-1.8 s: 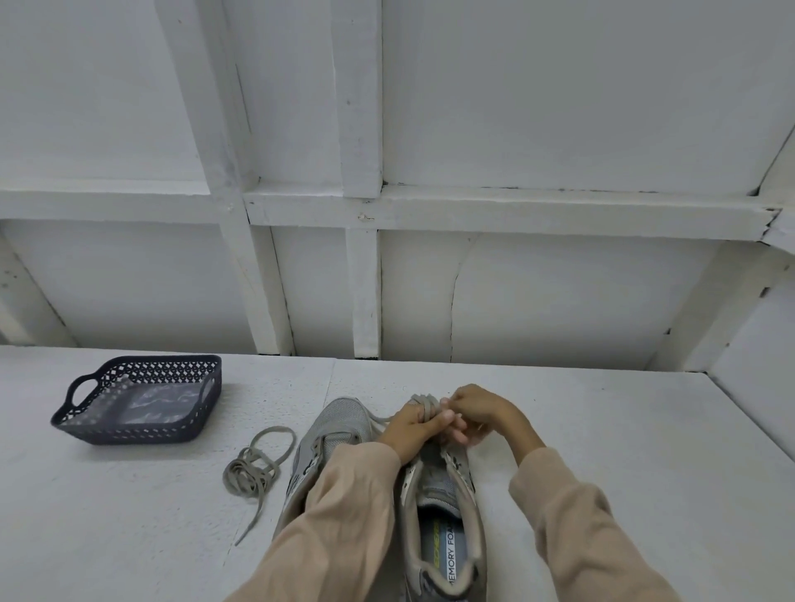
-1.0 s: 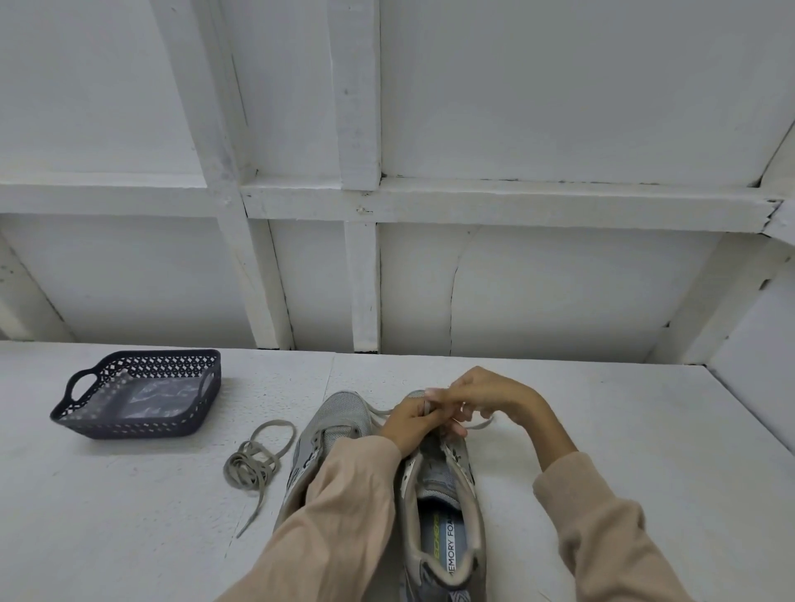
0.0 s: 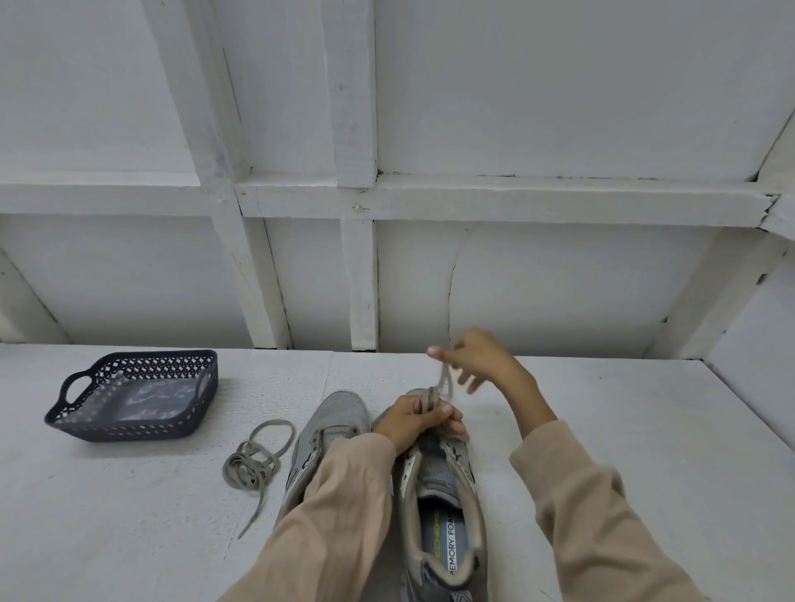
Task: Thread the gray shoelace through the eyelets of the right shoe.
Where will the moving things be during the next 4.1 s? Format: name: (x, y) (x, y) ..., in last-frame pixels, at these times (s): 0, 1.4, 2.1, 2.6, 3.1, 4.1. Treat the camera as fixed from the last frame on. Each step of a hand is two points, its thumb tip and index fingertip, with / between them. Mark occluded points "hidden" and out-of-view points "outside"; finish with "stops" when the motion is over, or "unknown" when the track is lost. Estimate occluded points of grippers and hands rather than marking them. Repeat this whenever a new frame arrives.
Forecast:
gray shoelace: (441, 385) (437, 393) (428, 391) (425, 373) (422, 358) (431, 373)
left hand: (449, 408)/(460, 417) (446, 394)/(461, 417) (455, 441)/(461, 420) (457, 442)/(459, 410) (449, 446)/(454, 417) (429, 335)/(432, 338)
right hand: (424, 351)/(447, 367) (444, 368)/(462, 395) (425, 362)/(432, 376) (419, 336)/(420, 350) (414, 299)/(415, 311) (435, 315)/(428, 304)

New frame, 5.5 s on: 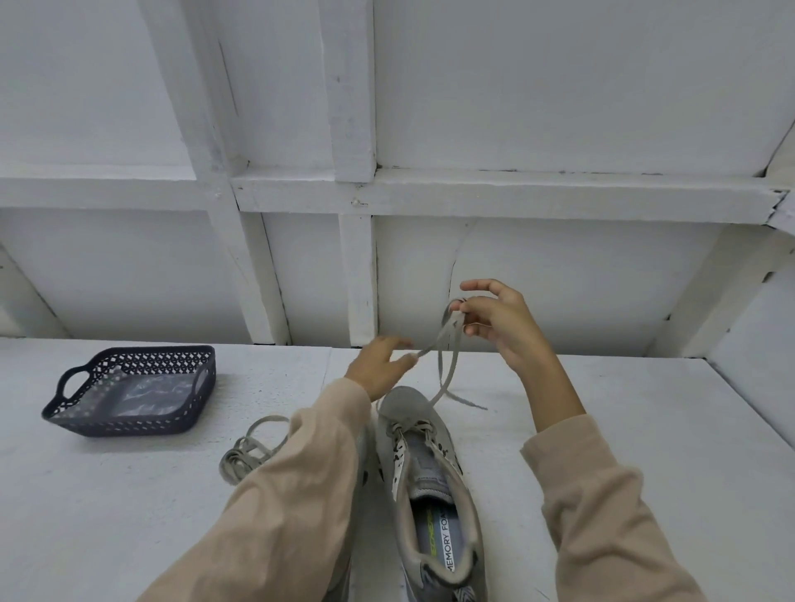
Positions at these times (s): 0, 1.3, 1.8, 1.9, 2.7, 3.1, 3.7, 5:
gray shoelace: (447, 362) (436, 382) (432, 408) (432, 409) (429, 419) (413, 427) stops
left hand: (415, 354)/(414, 343) (419, 356)/(415, 342) (412, 395)/(421, 391) (419, 395)/(428, 392) (393, 374)/(398, 381) (387, 426)/(392, 419) (388, 434)/(391, 430) (403, 422)/(405, 421)
right hand: (462, 309)/(461, 290) (438, 343)/(433, 316) (466, 383)/(468, 389) (456, 381)/(473, 396) (451, 376)/(449, 376) (441, 438)/(439, 435) (443, 440)/(438, 439) (418, 433)/(432, 436)

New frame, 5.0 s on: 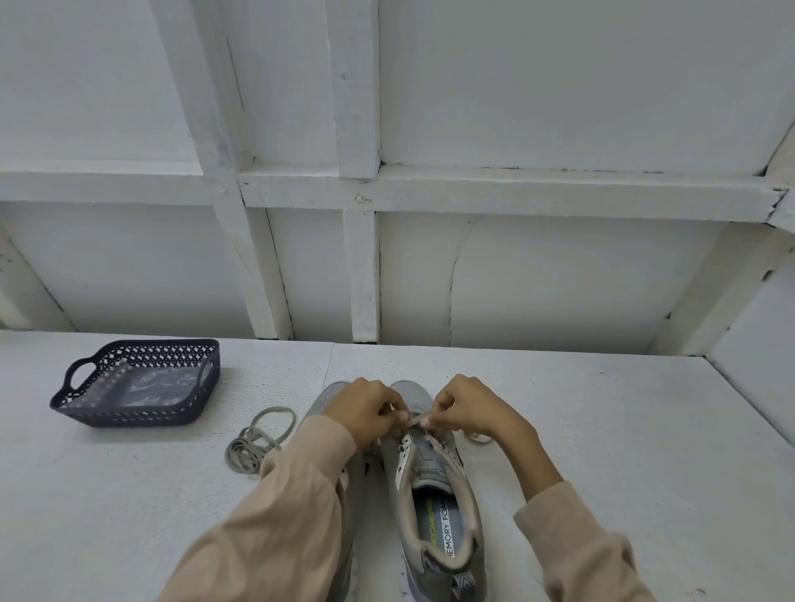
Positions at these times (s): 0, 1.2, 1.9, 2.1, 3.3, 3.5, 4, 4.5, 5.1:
gray shoelace: (416, 421) (415, 420) (418, 414) (422, 415) (453, 420) (455, 418) (453, 420) (427, 342) (431, 395)
left hand: (405, 414)/(407, 413) (404, 416)/(402, 413) (414, 418)/(407, 397) (418, 419)/(414, 388) (435, 405)/(445, 408) (436, 405)/(446, 410) (448, 411)/(448, 415) (441, 416)/(447, 419) (441, 408)/(451, 410)
right hand: (419, 425)/(433, 428) (437, 426)/(429, 424) (417, 409)/(415, 404) (417, 410)/(415, 405) (430, 342)/(430, 314) (432, 377)/(450, 402) (408, 388)/(422, 393) (419, 282)/(425, 290) (418, 388)/(446, 412)

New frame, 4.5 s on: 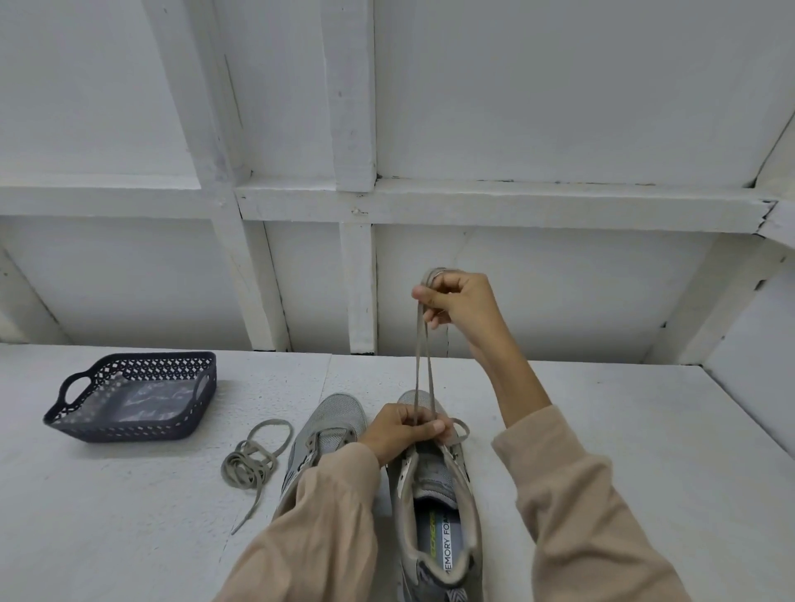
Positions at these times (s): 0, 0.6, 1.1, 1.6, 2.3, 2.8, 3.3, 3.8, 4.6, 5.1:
gray shoelace: (424, 354) (428, 408) (425, 375) (422, 362) (418, 352) (422, 359) (424, 411) (422, 401) (429, 381) (430, 367)
left hand: (439, 429)/(445, 431) (438, 420)/(449, 422) (438, 442)/(445, 426) (442, 445)/(446, 419) (448, 444)/(451, 413) (444, 445)/(448, 415) (450, 442)/(443, 411) (445, 442)/(445, 417) (423, 361)/(444, 371) (431, 369)/(431, 374)
right hand: (415, 294)/(421, 302) (415, 401)/(444, 424) (414, 330)/(416, 339) (412, 305)/(411, 320) (404, 278)/(402, 289) (410, 291)/(404, 299) (420, 389)/(444, 417) (410, 383)/(409, 387) (415, 347)/(419, 341) (441, 331)/(438, 297)

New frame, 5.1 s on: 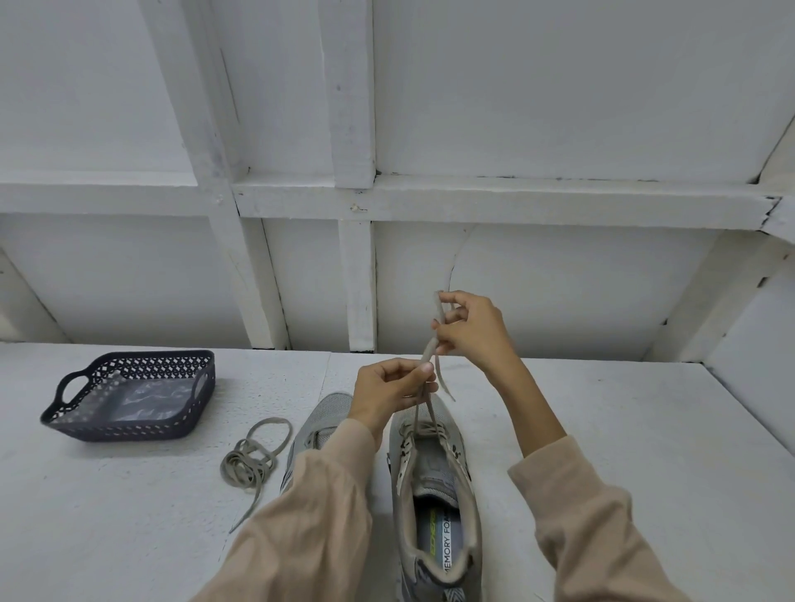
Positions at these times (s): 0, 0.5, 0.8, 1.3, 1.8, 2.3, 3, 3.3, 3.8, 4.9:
gray shoelace: (430, 366) (436, 373) (439, 374) (406, 389) (367, 410) (383, 412) (403, 431) (410, 431) (424, 427) (424, 429)
left hand: (431, 368)/(431, 373) (415, 361)/(422, 364) (405, 325)/(410, 329) (374, 274)/(395, 276) (343, 272)/(359, 266) (364, 297)/(380, 294) (359, 316)/(369, 320) (374, 334)/(382, 339) (407, 359)/(412, 350) (389, 355)/(394, 356)
right hand: (441, 329)/(438, 296) (453, 339)/(458, 304) (463, 320)/(463, 293) (418, 352)/(415, 350) (387, 459)/(390, 464) (356, 368)/(362, 388) (467, 400)/(456, 393) (448, 411)/(441, 403) (434, 378)/(438, 376) (461, 370)/(449, 359)

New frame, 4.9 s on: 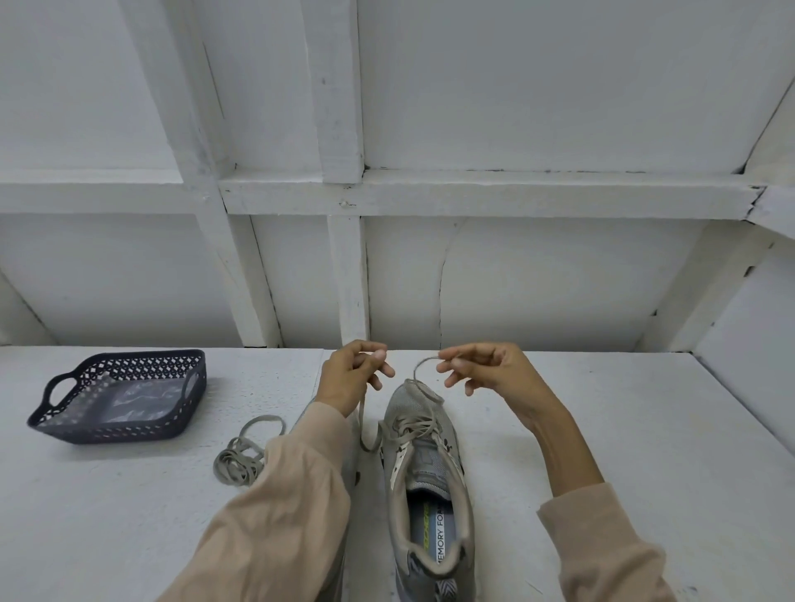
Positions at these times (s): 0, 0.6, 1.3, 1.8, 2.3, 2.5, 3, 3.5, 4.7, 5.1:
gray shoelace: (416, 423) (419, 427) (420, 411) (418, 422) (388, 415) (388, 418) (385, 416) (411, 417) (432, 425) (431, 421)
left hand: (380, 351)/(385, 352) (399, 441)/(402, 429) (375, 357)/(383, 353) (383, 402)/(393, 402) (377, 421)/(387, 418) (385, 426)/(392, 420) (383, 431)/(392, 425) (389, 407)/(391, 394) (434, 440)/(428, 434) (439, 442)/(433, 433)
right hand: (452, 364)/(440, 353) (441, 421)/(419, 413) (445, 350)/(434, 346) (417, 408)/(412, 406) (416, 421)/(404, 428) (421, 419)/(407, 429) (407, 423)/(403, 433) (402, 401)/(393, 401) (450, 431)/(440, 431) (452, 431)/(444, 437)

